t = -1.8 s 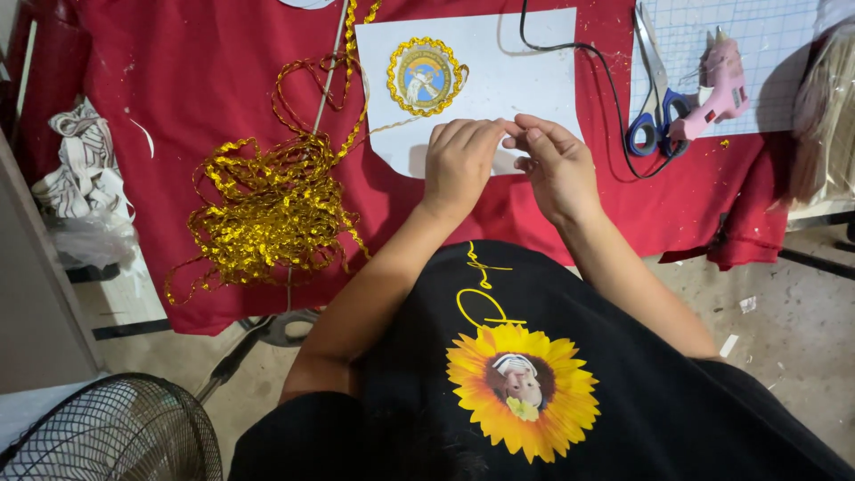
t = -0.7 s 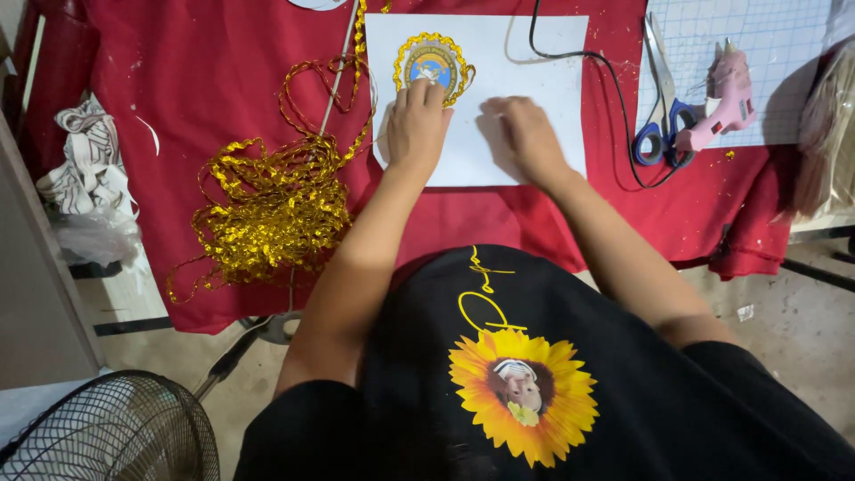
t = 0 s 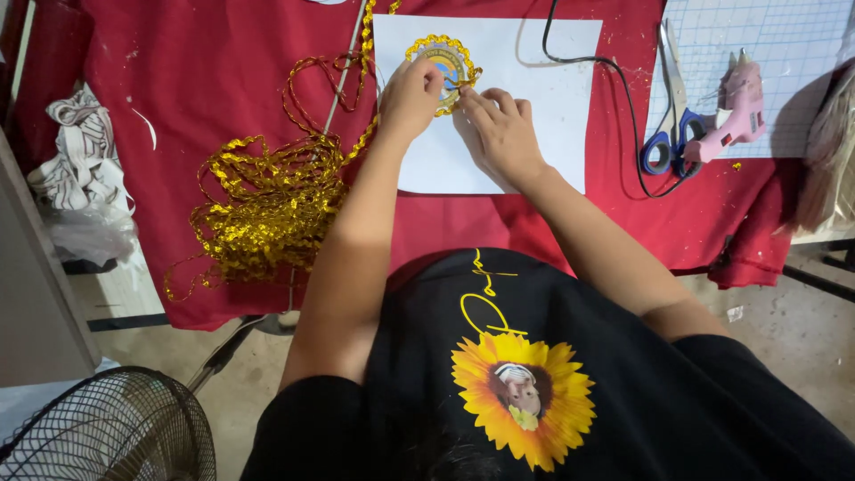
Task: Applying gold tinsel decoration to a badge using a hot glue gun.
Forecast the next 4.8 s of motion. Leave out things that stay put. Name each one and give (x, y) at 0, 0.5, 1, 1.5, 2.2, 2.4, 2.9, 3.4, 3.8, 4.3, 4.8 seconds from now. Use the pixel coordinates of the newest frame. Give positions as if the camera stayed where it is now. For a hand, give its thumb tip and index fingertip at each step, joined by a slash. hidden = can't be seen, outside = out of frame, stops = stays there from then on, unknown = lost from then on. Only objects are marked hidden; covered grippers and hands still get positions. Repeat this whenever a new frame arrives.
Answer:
round eagle badge with gold trim: (440, 75) (440, 70) (441, 72) (429, 75) (470, 146) (482, 153) (502, 164) (495, 177) (495, 168) (501, 173) (499, 183)
strand of gold tinsel trim: (457, 84) (456, 78) (457, 70) (443, 75) (416, 85) (411, 99) (396, 135) (380, 174) (376, 173) (380, 173) (384, 173)
left hand: (438, 78)/(434, 81) (446, 86)/(445, 87) (440, 74)/(440, 76) (453, 84)/(447, 78) (383, 74)/(381, 63) (478, 129)/(471, 83) (474, 127)/(475, 113) (481, 138)/(480, 130) (471, 135)/(472, 124) (482, 138)/(480, 128) (479, 145)/(468, 136)
right hand: (478, 131)/(464, 101) (445, 102)/(461, 79) (627, 86)/(616, 95) (481, 98)/(488, 82) (485, 119)/(490, 111) (498, 126)/(506, 118) (556, 119)/(563, 113) (502, 138)/(506, 127) (629, 89)/(628, 99) (541, 138)/(532, 114) (607, 88)/(601, 81)

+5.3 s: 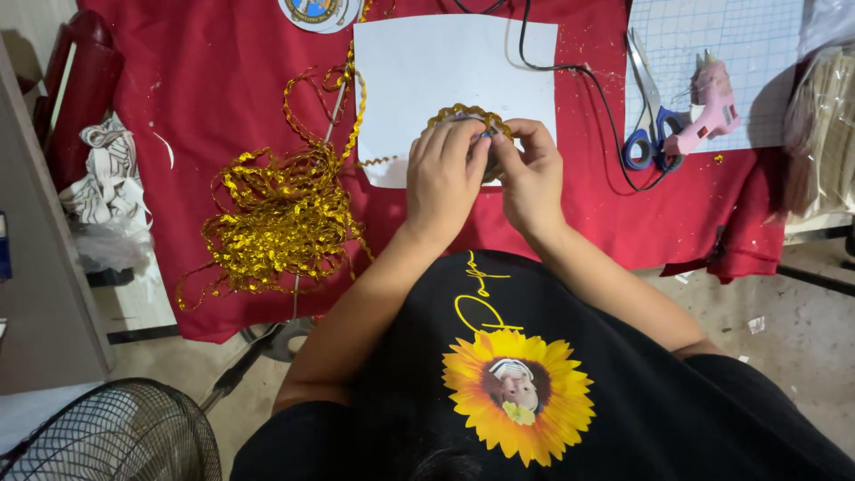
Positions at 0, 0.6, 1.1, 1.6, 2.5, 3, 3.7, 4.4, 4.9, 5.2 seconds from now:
round eagle badge with gold trim: (472, 144) (588, 69) (485, 119) (485, 129) (477, 151) (467, 152) (463, 138) stops
blue-handled scissors: (649, 108) (649, 108) (649, 108) (649, 108) (652, 122) (750, 105) (601, 153) (574, 153) (569, 155) (562, 155)
strand of gold tinsel trim: (381, 160) (463, 119) (474, 237) (397, 155) (501, 139) (499, 121) (486, 144) stops
left hand: (486, 141)/(478, 126) (397, 148)/(396, 142) (421, 245)/(413, 181) (500, 144)/(497, 131) (496, 162)/(486, 150) (486, 162)/(477, 150) (480, 152)/(469, 145) (490, 160)/(480, 152) stops
right hand: (501, 138)/(503, 129) (632, 75)/(644, 68) (523, 120)/(529, 119) (518, 166)/(516, 145) (641, 145)/(637, 146) (717, 127)/(765, 104) (635, 209)/(646, 153) (609, 201)/(614, 149) (612, 200)/(616, 155) (603, 199)/(606, 155)

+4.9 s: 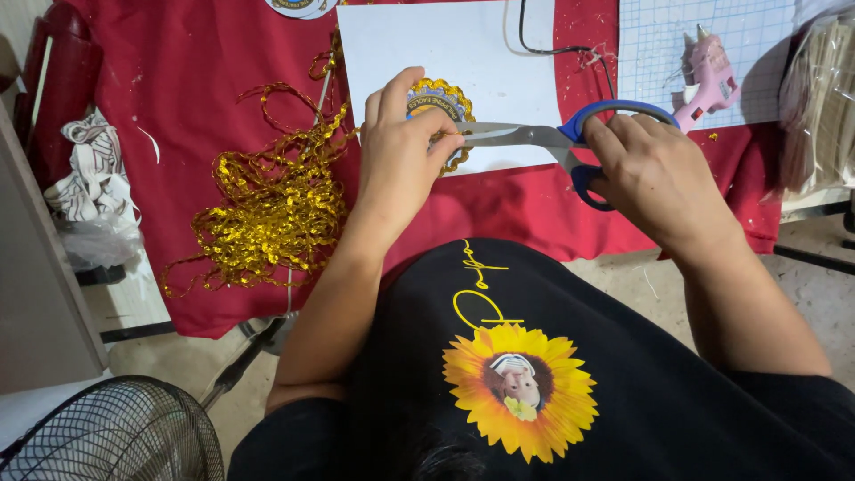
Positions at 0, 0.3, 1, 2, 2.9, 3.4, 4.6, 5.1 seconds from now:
round eagle badge with gold trim: (434, 124) (432, 124) (428, 115) (406, 93) (411, 114) (409, 107) (479, 176) (481, 169)
blue-handled scissors: (545, 135) (538, 136) (539, 136) (611, 87) stops
strand of gold tinsel trim: (462, 134) (462, 133) (468, 137) (461, 168) (473, 173) (477, 176) (501, 207) (501, 207)
left hand: (459, 142)/(450, 135) (460, 142)/(451, 136) (461, 147)/(451, 138) (393, 96)/(374, 71) (391, 113)/(375, 97) (398, 110)/(379, 87) (427, 197)/(398, 178) (431, 202)/(407, 175)
right hand: (593, 181)/(594, 134) (585, 180)/(584, 134) (583, 164)/(577, 134) (526, 115)/(527, 109) (472, 108)/(469, 124) (471, 122)/(467, 122) (564, 166)/(569, 151) (560, 158)/(592, 155)

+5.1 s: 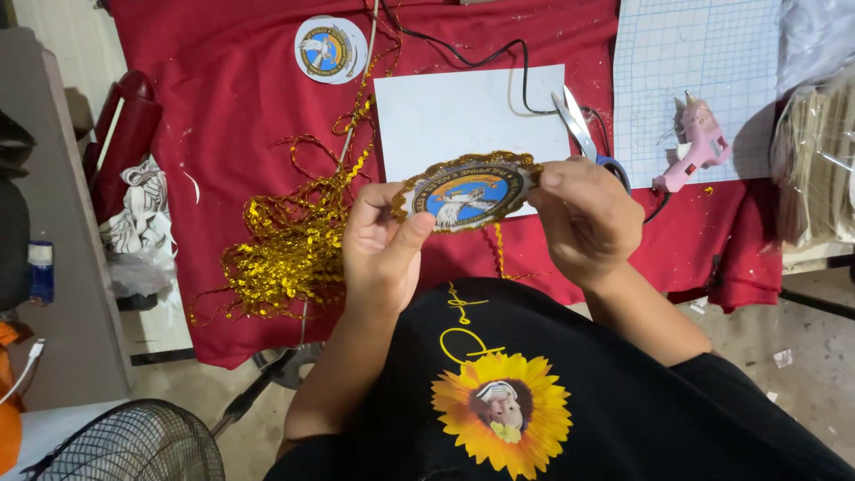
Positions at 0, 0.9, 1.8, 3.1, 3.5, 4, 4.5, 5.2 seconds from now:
round eagle badge with gold trim: (466, 194) (446, 164) (448, 143) (516, 104) (515, 106) (493, 90) (517, 107) (535, 117)
pink hot glue gun: (700, 138) (700, 138) (700, 138) (709, 125) (734, 109) (659, 162) (684, 132) (656, 111)
left hand: (425, 222)/(406, 200) (479, 190)/(478, 161) (481, 176)/(481, 160) (496, 138)/(492, 110) (486, 142)/(494, 125) (507, 158)/(499, 128) (511, 169)/(515, 158) (531, 179)/(518, 167)
right hand: (534, 186)/(554, 179) (503, 175)/(514, 164) (565, 143)/(545, 153) (685, 148)/(716, 148) (694, 129)/(729, 116) (620, 199)/(626, 159) (631, 172)/(666, 109) (593, 143)/(628, 105)

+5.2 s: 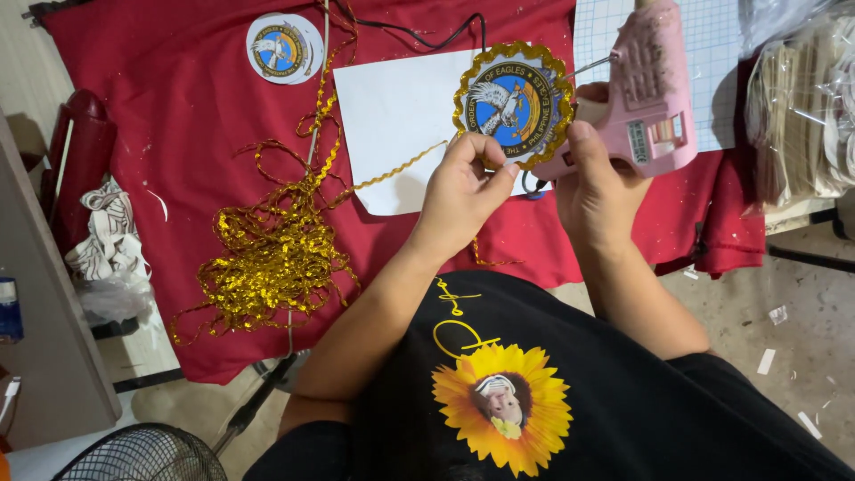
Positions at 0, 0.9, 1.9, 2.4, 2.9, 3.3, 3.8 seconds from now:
round eagle badge with gold trim: (514, 106) (502, 87) (490, 79) (495, 82) (493, 82) (498, 85) (486, 86)
pink hot glue gun: (644, 96) (654, 173) (582, 181) (580, 183) (579, 183) (578, 182) (676, 140)
left hand: (515, 171)/(500, 160) (454, 140)/(461, 104) (464, 153)/(461, 110) (464, 153)/(461, 114) (461, 148)/(460, 110) (464, 152)/(462, 114) (462, 150)/(452, 108)
right hand: (577, 131)/(612, 86) (612, 208)/(635, 166) (566, 211)/(594, 175) (562, 214)/(590, 176) (562, 213)/(589, 175) (562, 212)/(588, 176) (655, 165)/(654, 124)

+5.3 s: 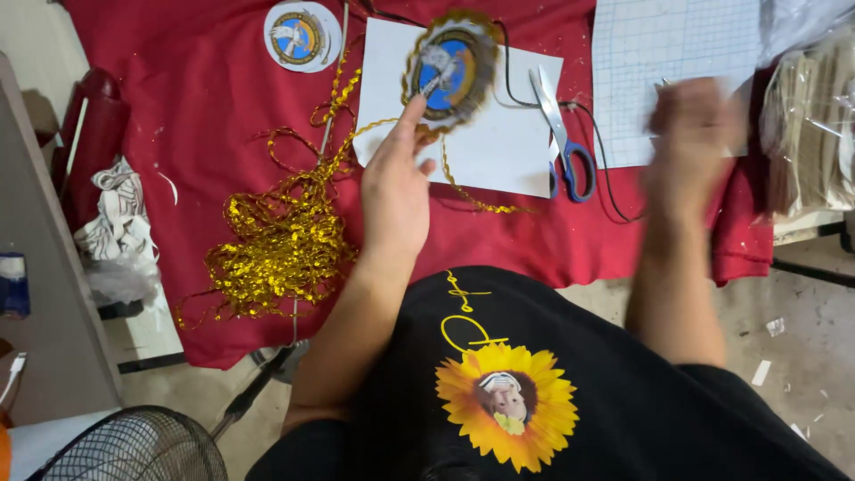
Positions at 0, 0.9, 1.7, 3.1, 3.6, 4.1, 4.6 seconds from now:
round eagle badge with gold trim: (450, 72) (487, 60) (451, 53) (476, 89) (498, 112) (479, 138) (468, 141)
left hand: (417, 141)/(424, 104) (402, 130)/(466, 100) (465, 158)/(460, 109) (444, 146)/(447, 124) (459, 166)/(468, 146) (459, 145)/(436, 87) (430, 147)/(406, 92)
right hand: (683, 91)/(673, 106) (476, 130)/(480, 119) (562, 104)/(561, 150) (687, 14)/(667, 55) (543, 66)/(547, 32) (505, 71)/(507, 66) (684, 11)/(670, 35)

